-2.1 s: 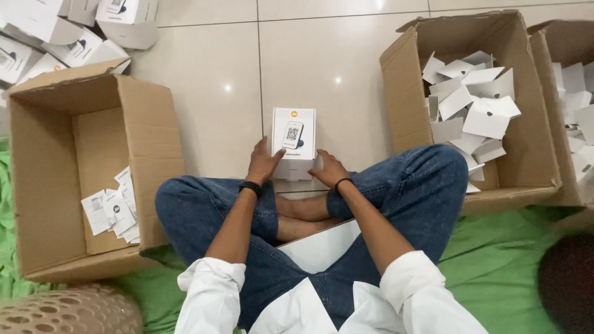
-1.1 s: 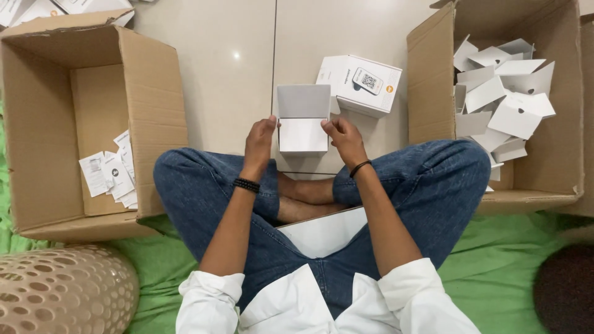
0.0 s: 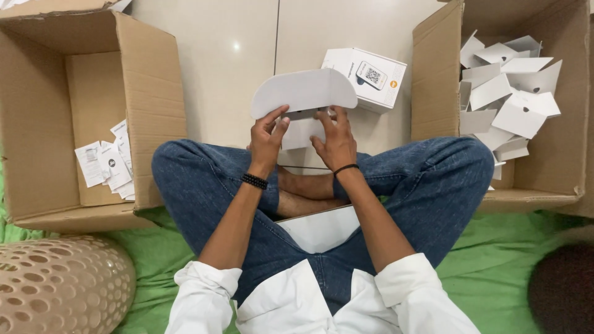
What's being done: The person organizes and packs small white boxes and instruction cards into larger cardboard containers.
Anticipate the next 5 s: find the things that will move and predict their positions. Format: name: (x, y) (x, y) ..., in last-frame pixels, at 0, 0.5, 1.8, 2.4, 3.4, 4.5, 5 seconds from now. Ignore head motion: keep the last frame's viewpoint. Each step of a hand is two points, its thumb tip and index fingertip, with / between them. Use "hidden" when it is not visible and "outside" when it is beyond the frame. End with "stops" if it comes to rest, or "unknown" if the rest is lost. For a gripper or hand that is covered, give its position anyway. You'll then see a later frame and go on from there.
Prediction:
small white product box with QR picture: (303, 122) (285, 124) (283, 118) (345, 122) (304, 114) (313, 125) (313, 125)
white cardboard insert with round hole: hidden (292, 130) (282, 119) (534, 77) (526, 90) stops
folded white cardboard tray: hidden hidden hidden (346, 124) (314, 123) outside hidden
left hand: (288, 119)/(288, 106) (268, 99)/(236, 68) (266, 118)/(262, 113) (528, 102)/(534, 57) (300, 131)/(301, 128) outside (386, 113)/(394, 95)
right hand: (313, 139)/(317, 116) (312, 155)/(312, 153) (297, 114)/(306, 93) (534, 90)/outside (321, 122)/(318, 113) outside (451, 79)/(456, 68)

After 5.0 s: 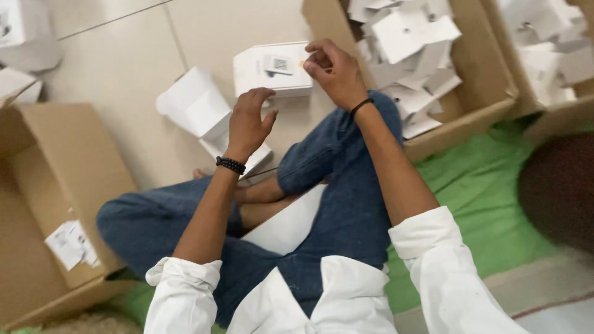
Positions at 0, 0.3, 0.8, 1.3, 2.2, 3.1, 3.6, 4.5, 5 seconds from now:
small white product box with QR picture: (232, 144) (239, 140) (239, 140) (243, 150) (236, 157) stops
bunch of white instruction cards: (245, 150) (245, 150) (254, 154) (251, 163) (220, 119) (204, 120) (185, 138) (199, 147) (72, 214)
left hand: (275, 112)/(272, 94) (228, 161)/(212, 141) (228, 163)/(228, 142) (225, 168)/(224, 145) (206, 140)/(214, 137) (167, 140)/(176, 135) (169, 143)/(171, 140) (182, 146)/(180, 139) (36, 230)/(29, 227)
right hand: (309, 59)/(312, 47) (243, 134)/(234, 124) (250, 138)/(241, 128) (252, 152)/(237, 144) (227, 117)/(229, 103) (239, 116)/(242, 107) (240, 144)/(234, 136) (202, 140)/(203, 129) (78, 196)/(72, 192)

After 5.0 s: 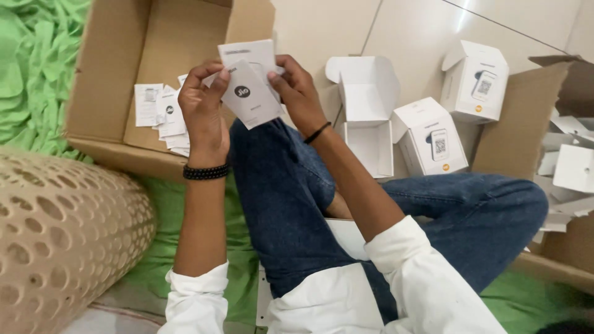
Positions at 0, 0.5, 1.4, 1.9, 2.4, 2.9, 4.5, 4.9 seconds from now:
bunch of white instruction cards: (251, 83) (164, 101) (185, 125) stops
left hand: (228, 75)/(219, 67) (154, 88)/(136, 82) (338, 91)/(340, 97) (352, 109)/(356, 105) (353, 106)/(355, 101) (342, 102)/(336, 106) (314, 123)/(306, 79) (304, 107)/(299, 70)
right hand: (270, 73)/(264, 65) (200, 84)/(199, 65) (383, 136)/(388, 121) (423, 121)/(392, 123) (414, 126)/(396, 119) (396, 129)/(386, 129) unknown

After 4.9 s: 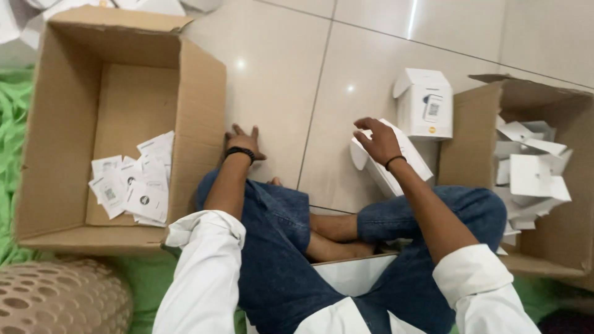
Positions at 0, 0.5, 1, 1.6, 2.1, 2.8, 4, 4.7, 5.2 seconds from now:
small white product box with QR picture: (394, 160) (357, 157) (340, 151) (341, 150) (350, 157) (357, 163) (342, 167) (342, 167) (339, 173)
white cardboard insert with round hole: hidden hidden hidden hidden hidden (339, 160) (353, 145) (556, 156) (543, 142)
left hand: (265, 158)/(254, 125) (296, 160)/(287, 143) (327, 179)/(314, 157) (332, 189)/(315, 156) (334, 166)/(332, 167) (347, 142)/(345, 142) (356, 147)/(350, 134) (492, 177)/(491, 162) (339, 160)/(335, 148)
right hand: (354, 131)/(355, 122) (368, 181)/(370, 148) (352, 177)/(351, 151) (346, 167)/(362, 141) (387, 153)/(374, 155) (349, 190)/(346, 164) (372, 173)/(386, 140) outside/(585, 168) (356, 167)/(356, 149)

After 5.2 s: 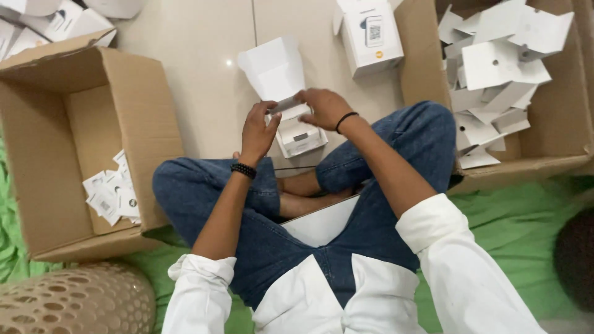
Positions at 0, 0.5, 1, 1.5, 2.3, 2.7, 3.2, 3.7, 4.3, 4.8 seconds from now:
folded white cardboard tray: (299, 133) (289, 119) (304, 75) (563, 61) hidden hidden hidden hidden hidden hidden
bunch of white instruction cards: hidden hidden (300, 126) (300, 126) (300, 126) (300, 126) (295, 137) (299, 137) (302, 98) (274, 106)
left hand: (281, 114)/(276, 104) (264, 111)/(260, 103) (283, 84)/(282, 60) (537, 68)/(559, 26) (370, 64)/(374, 48) (255, 111)/(255, 105) (270, 118)/(266, 109) (268, 118)/(265, 111) (260, 109)/(262, 105) (259, 109)/(257, 103)
right hand: (304, 117)/(300, 98) (290, 130)/(288, 125) (310, 104)/(309, 92) (533, 92)/(559, 78) (438, 37)/(438, 29) (299, 127)/(290, 115) (301, 142)/(286, 113) (299, 140)/(287, 113) (301, 102)/(305, 89) (292, 110)/(296, 101)

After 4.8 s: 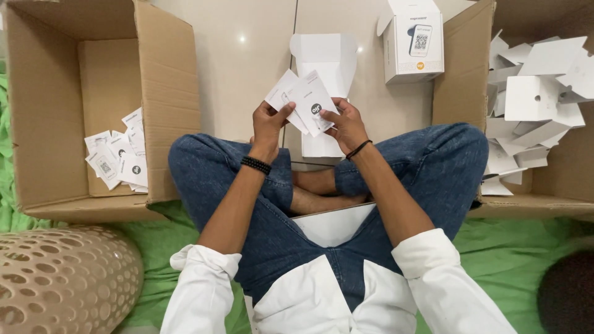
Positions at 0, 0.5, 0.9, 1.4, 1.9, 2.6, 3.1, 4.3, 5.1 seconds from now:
small white product box with QR picture: (324, 125) (324, 125) (324, 125) (324, 125) (324, 125) (318, 126) (323, 126) (298, 117) hidden
bunch of white instruction cards: (303, 102) (305, 99) (260, 95) (93, 147) (123, 162) stops
left hand: (291, 103)/(288, 96) (291, 99)/(291, 92) (256, 94)/(246, 85) (80, 146)/(74, 139) (125, 121)/(99, 111) (292, 102)/(292, 94) (297, 99)/(296, 88) (272, 89)/(276, 90) (265, 106)/(229, 91)
right hand: (323, 110)/(326, 100) (319, 104)/(324, 94) (309, 94)/(309, 93) (119, 124)/(122, 123) (225, 90)/(223, 86) (345, 90)/(337, 88) (342, 99)/(340, 94) (309, 109)/(320, 84) unknown

